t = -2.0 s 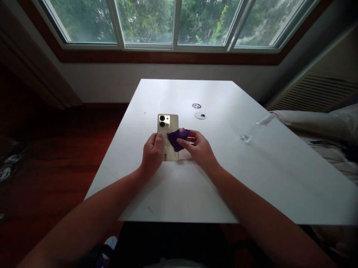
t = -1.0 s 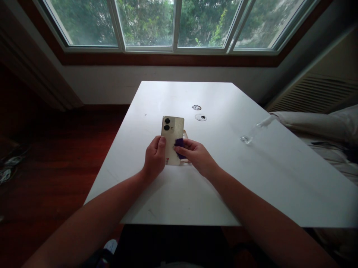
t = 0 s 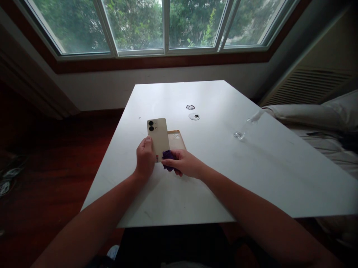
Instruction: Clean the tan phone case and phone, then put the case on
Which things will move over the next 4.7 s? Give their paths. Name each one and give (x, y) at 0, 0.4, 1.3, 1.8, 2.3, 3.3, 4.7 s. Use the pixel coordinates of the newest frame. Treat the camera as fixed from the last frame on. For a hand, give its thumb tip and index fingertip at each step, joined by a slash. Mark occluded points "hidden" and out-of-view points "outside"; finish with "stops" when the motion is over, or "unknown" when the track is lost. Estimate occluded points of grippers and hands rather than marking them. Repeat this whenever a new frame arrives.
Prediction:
gold smartphone: (159, 140) (161, 139) (165, 141) (162, 141) (162, 140) (168, 145) (176, 140)
purple cleaning cloth: (169, 159) (171, 158) (177, 148) (172, 152) (173, 152) (178, 147) (185, 143)
left hand: (151, 137)/(156, 142) (154, 136)/(158, 142) (160, 138)/(162, 146) (155, 138)/(158, 147) (155, 137)/(159, 145) (163, 142)/(161, 152) (166, 145)/(166, 137)
right hand: (161, 161)/(165, 164) (163, 155)/(165, 159) (171, 141)/(171, 145) (165, 155)/(165, 151) (165, 149)/(168, 158) (175, 140)/(173, 143) (180, 135)/(178, 140)

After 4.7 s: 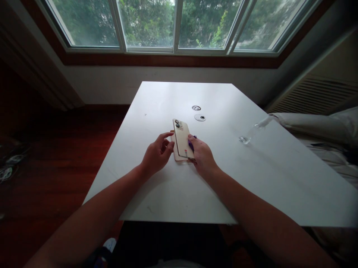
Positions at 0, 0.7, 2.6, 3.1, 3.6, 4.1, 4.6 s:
gold smartphone: (183, 139) (184, 139) (174, 145) (168, 155) (165, 163) (166, 166) (166, 167)
purple cleaning cloth: (192, 143) (190, 147) (185, 152) (171, 167) (177, 149) (170, 154) (172, 153)
left hand: (174, 143)/(173, 135) (175, 148)/(176, 134) (154, 128)/(163, 128) unknown
right hand: (188, 134)/(185, 139) (186, 133)/(182, 143) (178, 143)/(179, 151) (166, 154)/(163, 161) (176, 150)/(173, 141) (168, 157)/(165, 151) (170, 155)/(176, 151)

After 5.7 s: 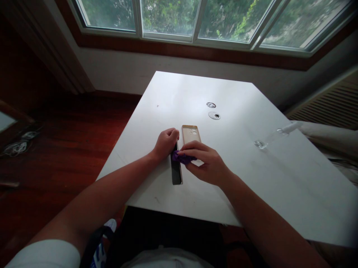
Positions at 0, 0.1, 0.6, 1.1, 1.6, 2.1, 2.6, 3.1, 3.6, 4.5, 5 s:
purple cleaning cloth: (182, 157) (183, 161) (182, 159) (183, 152) (185, 157) (186, 173) (183, 172) (186, 149) (185, 162) (185, 158) (185, 172)
left hand: (177, 132)/(176, 140) (177, 132)/(175, 139) (177, 132)/(176, 140) (179, 133)/(178, 141) (179, 134)/(178, 141) (178, 134)/(178, 141) (176, 133)/(177, 141) (177, 134)/(178, 141) (177, 133)/(178, 141) (180, 137)/(180, 145) (179, 127)/(183, 145)
right hand: (186, 161)/(178, 155) (187, 164)/(177, 160) (188, 161)/(178, 156) (186, 156)/(178, 148) (187, 164)/(179, 156) (183, 181)/(177, 171) (180, 179)/(173, 173) (180, 153)/(180, 152) (176, 170)/(181, 170) (179, 165)/(179, 156) (181, 185)/(177, 177)

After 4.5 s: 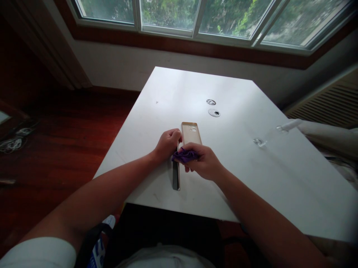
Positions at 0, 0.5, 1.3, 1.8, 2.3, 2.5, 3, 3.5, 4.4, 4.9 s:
purple cleaning cloth: (185, 156) (185, 170) (191, 143) (186, 164) (193, 142) (192, 145) (186, 168) (193, 143) (190, 150) (189, 151)
left hand: (180, 134)/(180, 142) (179, 124)/(182, 142) (186, 127)/(184, 144) stops
right hand: (179, 162)/(179, 153) (180, 183)/(177, 174) (183, 148)/(189, 149) (178, 176)/(181, 167) (185, 145)/(189, 144) (183, 150)/(187, 149) (180, 180)/(179, 170) (185, 146)/(187, 143) (181, 157)/(183, 149) (180, 157)/(182, 149)

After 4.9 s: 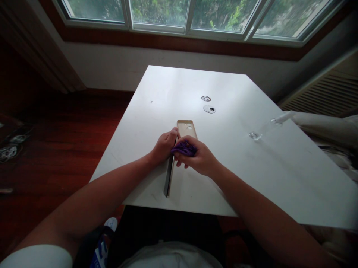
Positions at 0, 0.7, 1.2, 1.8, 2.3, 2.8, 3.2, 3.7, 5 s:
purple cleaning cloth: (183, 150) (184, 149) (184, 150) (185, 149) (184, 147) (187, 143) (186, 151) (191, 141) (186, 146)
right hand: (174, 156)/(176, 147) (174, 156)/(176, 147) (174, 157)/(176, 148) (176, 153)/(177, 147) (175, 152)/(177, 145) (178, 147)/(180, 142) (177, 159)/(178, 151) (182, 145)/(183, 138) (180, 151)/(180, 145)

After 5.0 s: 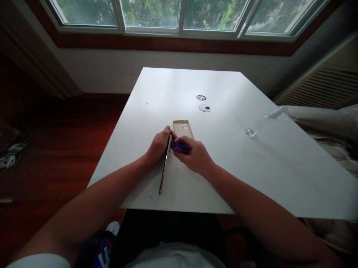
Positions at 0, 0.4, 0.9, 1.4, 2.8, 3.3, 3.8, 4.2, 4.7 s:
gold smartphone: (166, 165) (166, 165) (162, 164) (154, 159) (150, 149) (168, 140) (176, 139) (180, 143) (174, 137)
purple cleaning cloth: (181, 147) (183, 146) (179, 148) (168, 160) (167, 157) (184, 140) (191, 135) (198, 130) (192, 130)
left hand: (171, 124)/(176, 141) (173, 125)/(176, 143) (170, 124)/(174, 139) (163, 120)/(164, 131) (140, 113)/(146, 122) (153, 119)/(166, 124) (177, 131)/(177, 133) (183, 134)/(183, 135) (174, 128)/(177, 131)
right hand: (175, 151)/(174, 145) (175, 149)/(175, 142) (172, 151)/(171, 145) (168, 162)/(160, 159) (159, 164)/(160, 155) (175, 141)/(180, 138) (185, 132)/(185, 133) (193, 124)/(193, 127) (195, 125)/(194, 123)

